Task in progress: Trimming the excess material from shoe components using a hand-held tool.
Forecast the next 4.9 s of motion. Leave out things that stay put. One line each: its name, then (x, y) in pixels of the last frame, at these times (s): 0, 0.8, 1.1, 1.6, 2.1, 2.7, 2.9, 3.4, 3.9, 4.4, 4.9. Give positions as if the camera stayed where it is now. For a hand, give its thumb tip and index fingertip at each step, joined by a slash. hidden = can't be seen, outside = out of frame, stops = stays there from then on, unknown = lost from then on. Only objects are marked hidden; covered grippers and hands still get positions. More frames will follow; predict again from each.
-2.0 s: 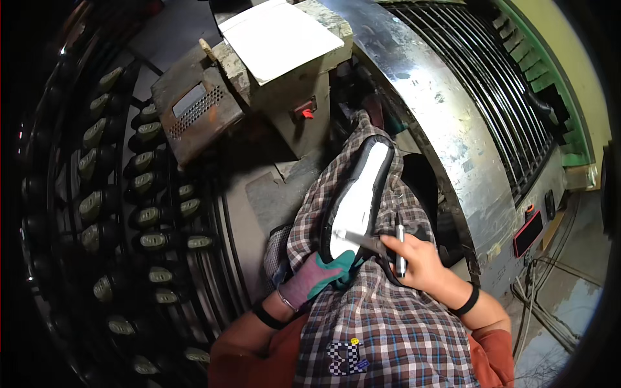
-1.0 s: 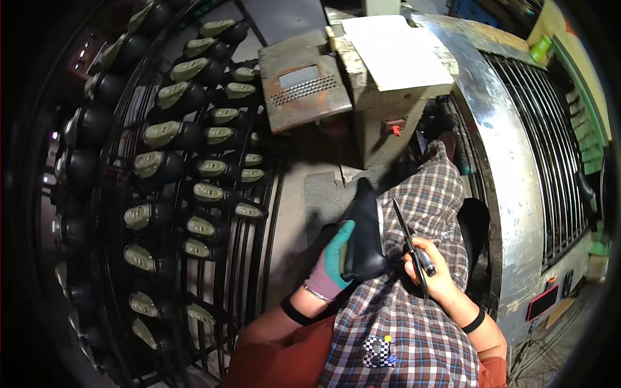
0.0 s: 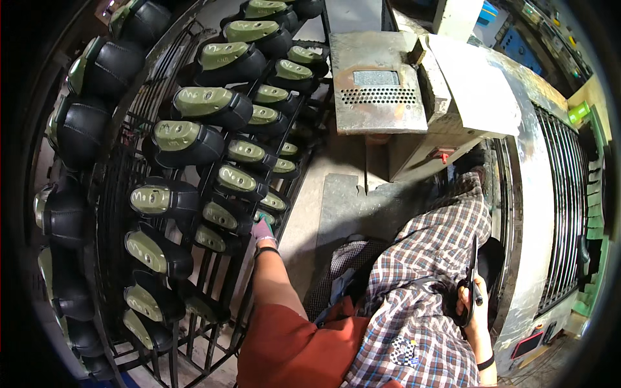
black shoe on green last: (583, 257) (583, 257) (583, 257) (586, 268) (582, 274) (550, 264) (508, 263) (477, 271) stops
black-handled scissors: (472, 281) (513, 321) (504, 330) hidden hidden (512, 331) (510, 317) (476, 306) (472, 309) (473, 307) (462, 310)
silver and black marker: (476, 292) (516, 329) (502, 343) hidden hidden (507, 343) (508, 331) (478, 322) (483, 319) (485, 315) (475, 318)
left hand: (262, 213)/(254, 214) (506, 201)/(511, 183) (560, 247)/(572, 234) (578, 261)/(589, 244) (570, 278)/(577, 256) (539, 242)/(516, 253) (474, 254)/(466, 271) (429, 256)/(449, 287) (430, 255)/(450, 284) (430, 267)/(435, 279) (435, 257)/(451, 277)
right hand: (464, 289)/(469, 275) (506, 333)/(521, 323) (494, 339)/(508, 335) (467, 347)/(473, 341) (476, 349)/(490, 345) (502, 340)/(517, 336) (498, 329)/(516, 319) (469, 324)/(473, 302) (468, 326)/(483, 309) (476, 329)/(483, 308) (468, 332)/(471, 311)

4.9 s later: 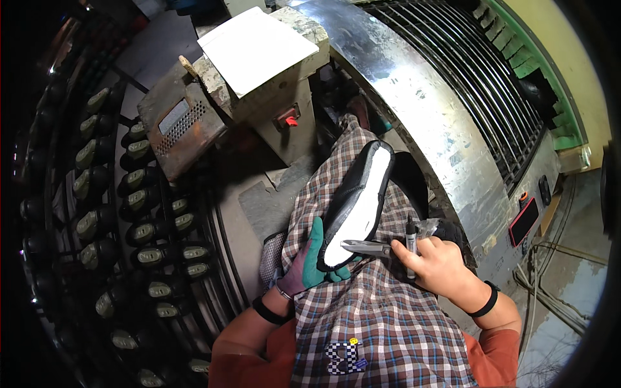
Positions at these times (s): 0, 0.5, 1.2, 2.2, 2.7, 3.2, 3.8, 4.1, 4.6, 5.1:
black shoe on green last: (357, 206) (357, 205) (365, 213) (219, 288) (204, 295) (205, 294) hidden hidden hidden hidden
black-handled scissors: (386, 250) (388, 250) (445, 193) (368, 207) (391, 210) (440, 198) (478, 211) (476, 215) (475, 226) (474, 234)
silver and black marker: (410, 247) (417, 250) (454, 213) (384, 212) (404, 215) (452, 195) (486, 224) (483, 227) (485, 236) (484, 241)
left hand: (316, 222)/(354, 225) (314, 225)/(352, 226) (325, 249)/(337, 239) (227, 276)/(233, 269) (214, 284)/(216, 295) (258, 235)/(258, 229) (410, 105)/(402, 78) (414, 78)/(401, 56) (406, 52)/(392, 40) (404, 48)/(390, 39)
right hand: (417, 264)/(396, 246) (423, 263)/(402, 246) (437, 209)/(440, 191) (363, 221)/(363, 198) (385, 223)/(387, 199) (437, 205)/(445, 183) (474, 226)/(489, 213) (472, 228)/(486, 215) (473, 233)/(481, 223) (474, 237)/(483, 225)

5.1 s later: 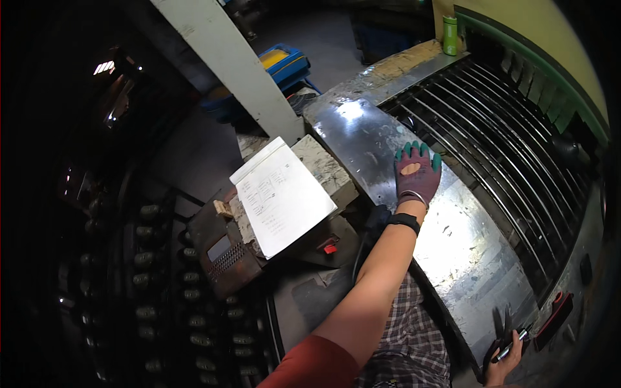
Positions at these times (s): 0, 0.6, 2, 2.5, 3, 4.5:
black-handled scissors: (504, 338) (502, 338) (503, 336) (502, 332) (499, 330) (520, 333)
silver and black marker: (512, 343) (512, 346) (511, 345) (508, 344) (508, 342) (525, 343)
left hand: (435, 158)/(421, 147) (436, 159)/(421, 147) (433, 157)/(421, 147) (427, 159)/(415, 147) (424, 160)/(414, 147) (419, 157)/(409, 145)
right hand: (503, 341)/(514, 327) (502, 347)/(518, 334) (500, 346)/(516, 331) (496, 347)/(510, 334) (493, 346)/(508, 332) (512, 347)/(526, 334)

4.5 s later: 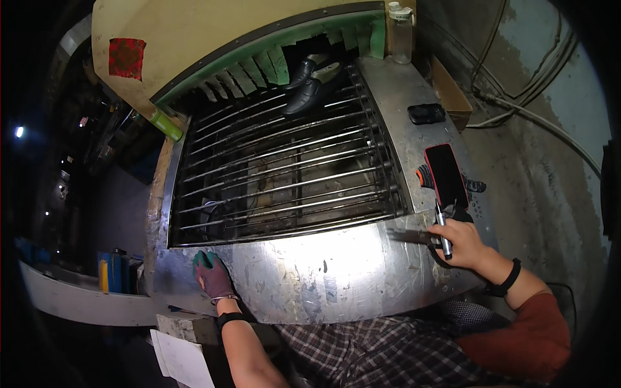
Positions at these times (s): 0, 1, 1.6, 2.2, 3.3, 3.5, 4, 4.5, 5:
black shoe on green last: (312, 92) (318, 92) (284, 290) (329, 378) (325, 387) (325, 387) (324, 386) outside outside
black-handled scissors: (427, 239) (467, 269) (439, 247) (364, 387) (366, 374) (368, 377) (364, 383) (368, 383) (363, 357)
silver and black marker: (443, 234) hidden (453, 239) (383, 382) (378, 362) (379, 365) (373, 371) (375, 371) (369, 354)
left hand: (210, 255)/(200, 254) (311, 127)/(292, 105) (296, 313)/(308, 304) outside/(361, 382) outside/(358, 386) stops
right hand: (438, 251)/(433, 232) (458, 284)/(449, 270) (450, 253)/(445, 237) outside/(361, 383) (401, 359)/(366, 375) (403, 360)/(368, 378) (390, 374)/(361, 382) (394, 369)/(363, 383) (364, 368)/(350, 351)

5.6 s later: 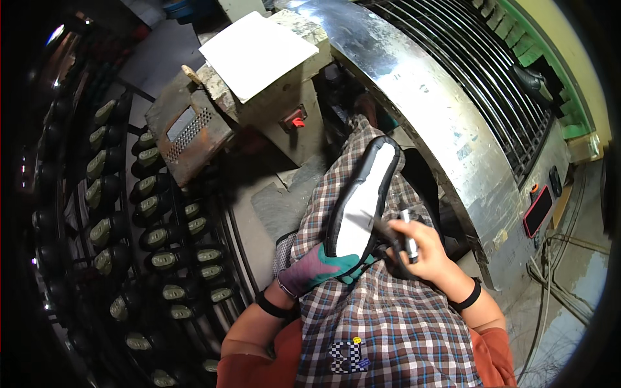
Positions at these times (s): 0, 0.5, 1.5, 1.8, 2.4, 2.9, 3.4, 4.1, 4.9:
black shoe on green last: (212, 272) (212, 272) (212, 272) (212, 272) hidden hidden (226, 282) hidden hidden
black shoe on green last: (363, 206) (359, 223) (244, 314) (239, 311) (238, 312) (237, 313) (237, 313) hidden hidden
black shoe on green last: (209, 255) (209, 255) (209, 255) (209, 255) (209, 255) (221, 253) (223, 265) hidden hidden
black-handled scissors: (392, 240) (401, 226) (376, 208) (384, 211) (382, 216) (378, 213) (384, 216) (391, 215) (490, 221)
silver and black marker: (408, 237) (415, 237) (390, 213) (397, 215) (395, 220) (390, 217) (396, 218) (406, 220) (499, 230)
left hand: (352, 264)/(361, 247) (335, 242)/(324, 213) (231, 302)/(234, 298) (234, 304)/(233, 308) (227, 270)/(211, 257) (230, 245)/(224, 243) (238, 253)/(234, 253) (248, 290)/(243, 285) (456, 93)/(459, 64)
right hand: (397, 248)/(393, 224) (399, 241)/(398, 222) (372, 221)/(372, 201) (379, 224)/(380, 205) (376, 227)/(380, 209) (372, 225)/(376, 207) (378, 227)/(382, 208) (388, 231)/(390, 209) (485, 236)/(499, 221)

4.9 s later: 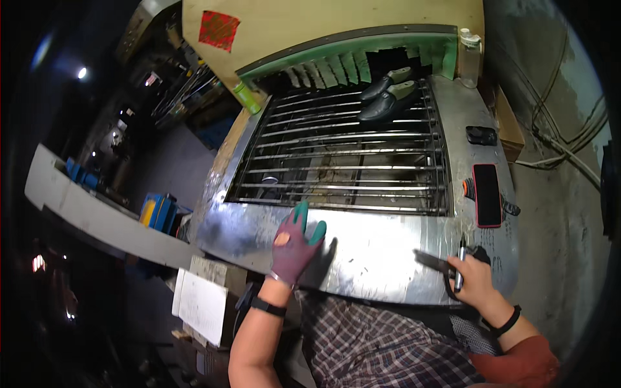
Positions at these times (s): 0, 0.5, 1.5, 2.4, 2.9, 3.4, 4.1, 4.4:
black shoe on green last: (388, 103) (390, 102) (313, 339) (332, 351) (330, 355) (331, 351) (331, 362) (332, 374)
black-handled scissors: (445, 268) (436, 276) (413, 293) (362, 366) (365, 361) (366, 368) (367, 304) (373, 356)
silver and black marker: (460, 264) (451, 273) (428, 292) (374, 361) (379, 349) (380, 356) (384, 355) (386, 355)
left hand: (322, 228)/(303, 204) (380, 133)/(363, 101) (334, 373)/(341, 362) outside/(354, 375) outside/(353, 375) outside/(355, 374) outside/(339, 376) (327, 385)/(319, 369)
right hand: (452, 280)/(452, 260) (451, 304)/(452, 283) (427, 306)/(414, 288) (373, 377)/(357, 362) (398, 360)/(366, 360) (396, 358)/(367, 364) (371, 315)/(365, 303) (379, 365)/(371, 352)

